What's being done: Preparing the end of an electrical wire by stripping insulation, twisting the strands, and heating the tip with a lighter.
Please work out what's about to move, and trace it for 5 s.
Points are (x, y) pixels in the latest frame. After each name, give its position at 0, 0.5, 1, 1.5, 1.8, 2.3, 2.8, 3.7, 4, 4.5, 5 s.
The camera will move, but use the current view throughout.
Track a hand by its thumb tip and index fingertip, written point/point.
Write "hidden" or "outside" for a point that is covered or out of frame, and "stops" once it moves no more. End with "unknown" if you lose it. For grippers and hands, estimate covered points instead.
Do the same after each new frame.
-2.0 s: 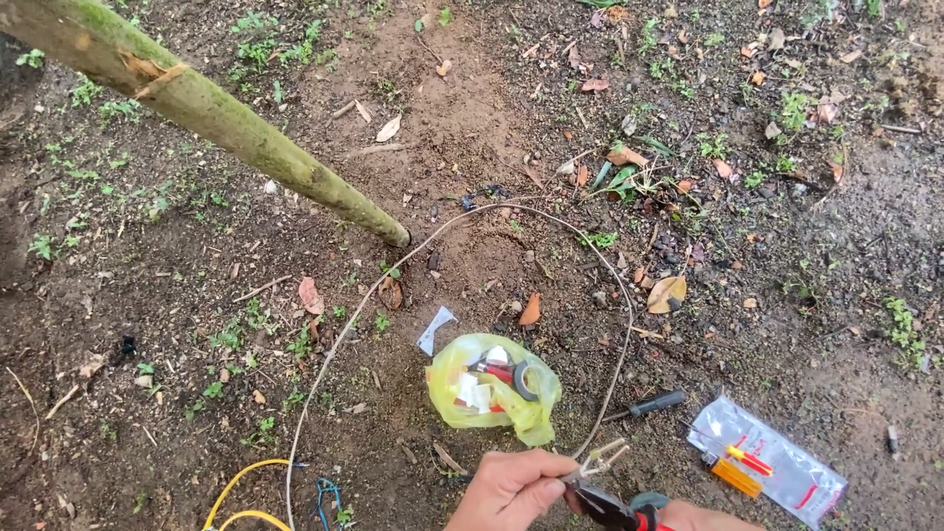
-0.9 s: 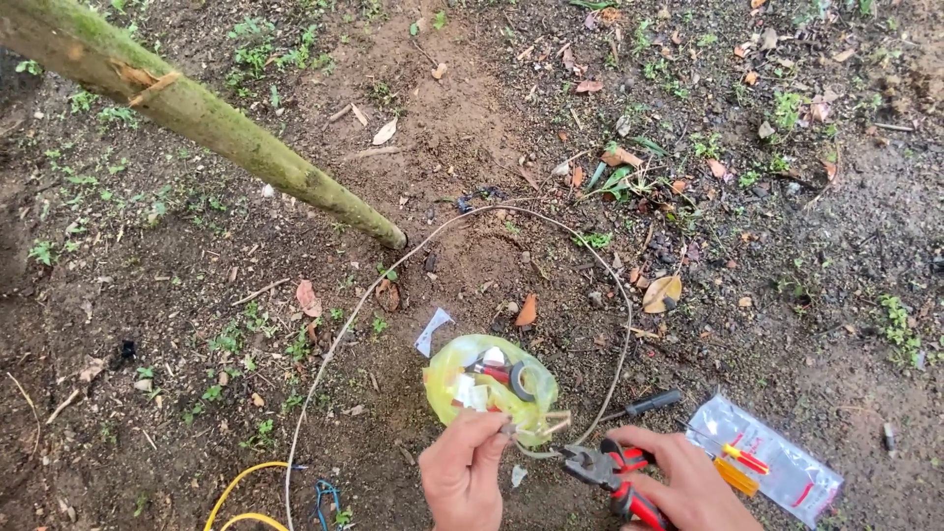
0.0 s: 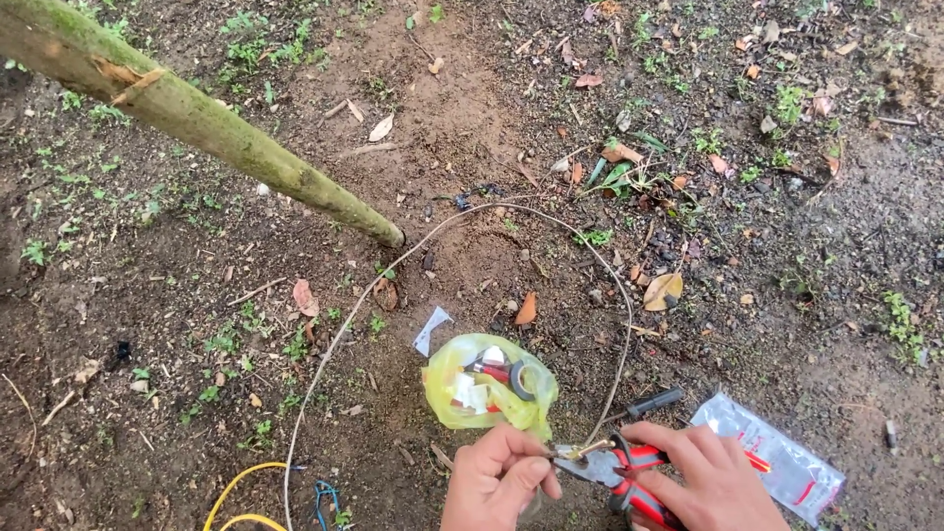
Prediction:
red and black pliers: (617, 472) (620, 476) (621, 481) (620, 486) (615, 507) (618, 474) (618, 477) (623, 477) (620, 483) (613, 487) (610, 489)
left hand: (543, 464)/(547, 461) (544, 468)/(547, 468) (542, 473)/(547, 473) (540, 472)/(548, 476) (548, 479)/(562, 480) (536, 461)/(549, 465) (544, 467)/(552, 474) (553, 459)/(550, 437) (542, 476)/(560, 451) (539, 487)/(558, 460) (536, 488)/(552, 462)
right hand: (635, 505)/(635, 479) (643, 503)/(636, 483) (642, 507)/(639, 486) (643, 512)/(641, 495) outside/(613, 529) (632, 519)/(630, 492) (637, 518)/(627, 495) (640, 512)/(638, 495) (641, 505)/(631, 491) (636, 511)/(619, 493) (640, 511)/(629, 503)

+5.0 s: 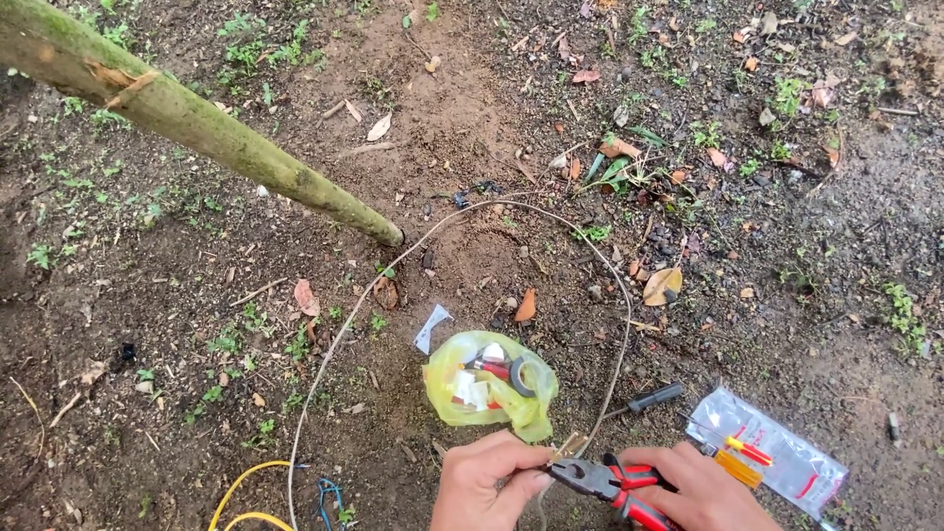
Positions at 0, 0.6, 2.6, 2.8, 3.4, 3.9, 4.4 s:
red and black pliers: (609, 485) (614, 488) (619, 491) (654, 372) (625, 341) stops
small yellow and red screwdriver: (746, 450) (746, 450) (746, 450) hidden hidden hidden (710, 424)
left hand: (538, 485)/(554, 459) (545, 486)/(556, 465) (555, 490)/(568, 461) (530, 467)/(537, 455) (512, 451)/(522, 444) (547, 447)/(563, 431) (547, 447)/(562, 436)
right hand: (644, 508)/(632, 500) (645, 517)/(638, 512) outside (659, 410)/(658, 395) (660, 374)/(663, 361) (714, 434)/(727, 432) (717, 432)/(725, 428)

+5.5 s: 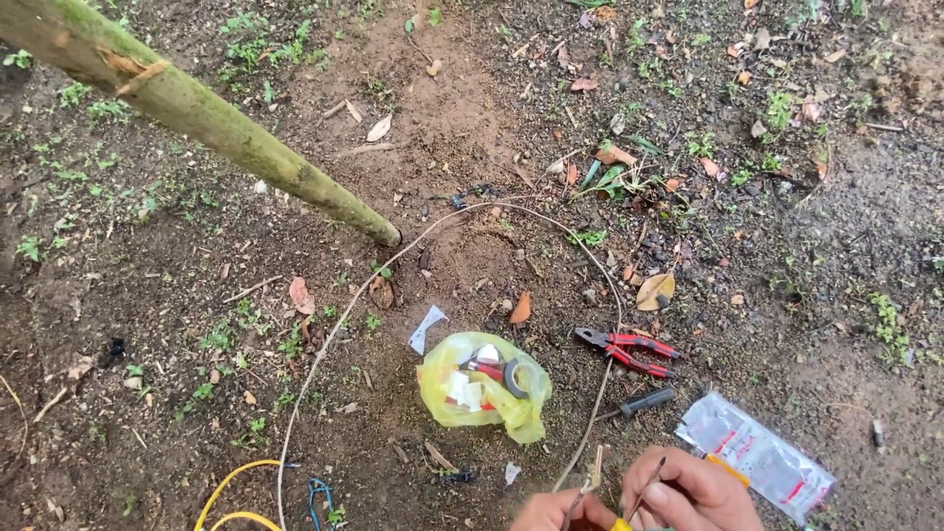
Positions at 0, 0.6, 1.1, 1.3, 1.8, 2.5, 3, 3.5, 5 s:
beige electrical wire: (494, 204) (494, 203) (492, 204) (488, 203) (488, 205) (486, 206) (486, 206) (489, 205) (469, 198)
small yellow and red screwdriver: (631, 513) (644, 515) (598, 492) (603, 488) (603, 489) (603, 487) (602, 485) (606, 496) (758, 437)
left hand: outside (590, 515)/(593, 487) (562, 478)/(591, 448) (574, 476)/(599, 449) (574, 477)/(589, 441) (575, 474)/(591, 437) (582, 470)/(590, 438) (573, 461)/(589, 438) (481, 421)/(493, 402)
right hand: (650, 490)/(636, 499) (650, 478)/(640, 494) (619, 509)/(585, 470) (624, 506)/(597, 465) (621, 505)/(591, 460) (618, 500)/(586, 462) (615, 503)/(589, 465) (602, 487)/(578, 460) (684, 452)/(692, 441)

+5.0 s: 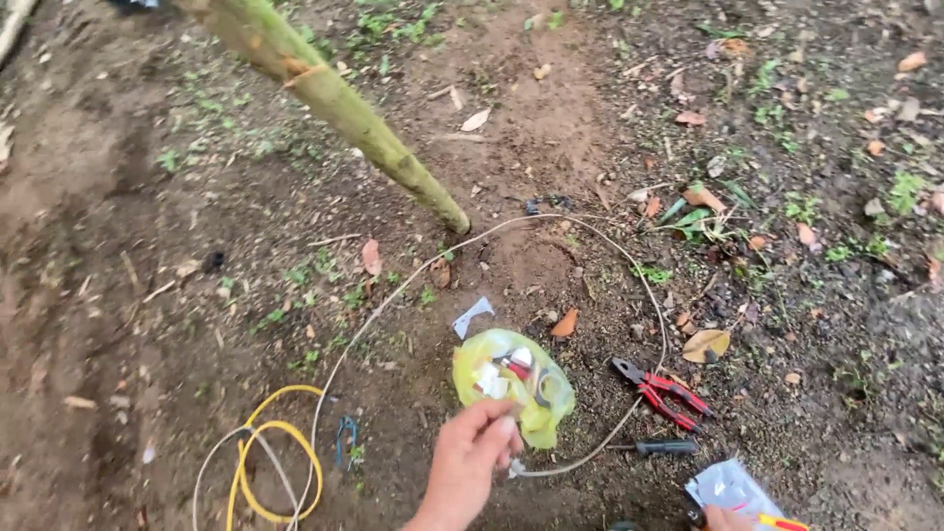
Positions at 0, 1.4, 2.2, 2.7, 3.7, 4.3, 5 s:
beige electrical wire: (549, 215) (562, 206) (599, 202) stops
small yellow and red screwdriver: (779, 522) (825, 491) stops
orange lighter: hidden (612, 427) (681, 487) (650, 452) (649, 453) stops
left hand: (507, 430)/(522, 415) (548, 424)/(540, 416) (588, 453)/(590, 437) (585, 429)/(597, 407) (598, 450)/(608, 450) stops
right hand: (692, 511)/(704, 502) (582, 447)/(583, 433) (638, 451)/(651, 461) (639, 438)/(631, 430) (660, 429)/(629, 436) (655, 432)/(622, 437) (648, 420)/(611, 434)

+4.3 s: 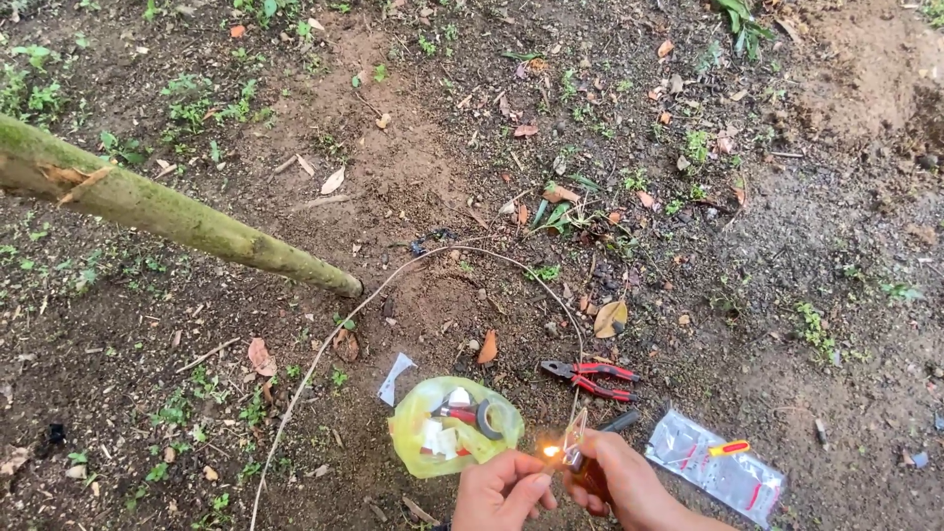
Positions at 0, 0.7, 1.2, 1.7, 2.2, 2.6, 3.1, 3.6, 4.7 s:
orange lighter: (584, 472) (579, 473) (578, 477) (580, 470) (580, 468) (579, 472) (582, 472) (580, 469) (720, 446)
left hand: (539, 483)/(547, 481) (537, 480)/(549, 488) (532, 480)/(534, 482) (538, 488)/(539, 492) (523, 463)/(527, 458) (533, 470)/(541, 482) (541, 476)/(546, 492) (538, 473)/(542, 489) (533, 467)/(538, 471)
right hand: (583, 440)/(558, 459) (573, 432)/(547, 460) (574, 442)/(551, 470) (579, 441)/(559, 465) (579, 439)/(557, 461) (579, 442)/(555, 469) (578, 433)/(554, 464) (579, 432)/(561, 463) (700, 443)/(715, 448)

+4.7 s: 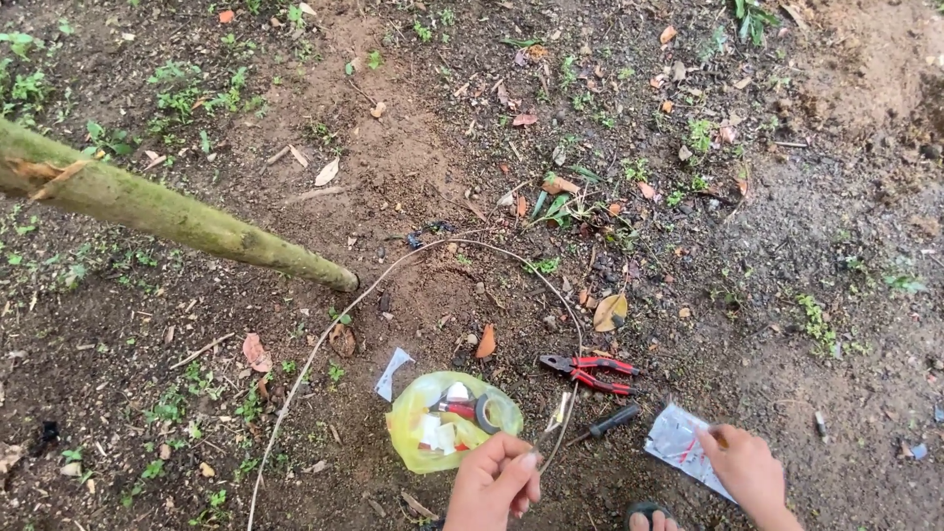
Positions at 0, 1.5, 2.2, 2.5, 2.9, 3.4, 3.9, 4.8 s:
small yellow and red screwdriver: (711, 434) (540, 467) (530, 471) (528, 471) (528, 466) (531, 463) (530, 473) (528, 475)
left hand: (533, 460)/(537, 465) (508, 454)/(522, 461) (509, 460)/(524, 477) (510, 461)/(523, 476) (510, 462)/(532, 454) (511, 467)/(528, 468) (508, 465)/(520, 479) (517, 472)/(531, 482)
right hand: (700, 434)/(714, 440) (550, 476)/(523, 446) (539, 480)/(519, 449) (538, 479)/(516, 449) (534, 480)/(516, 446) (538, 472)/(518, 442) (540, 486)/(514, 449) (536, 481)/(516, 453)

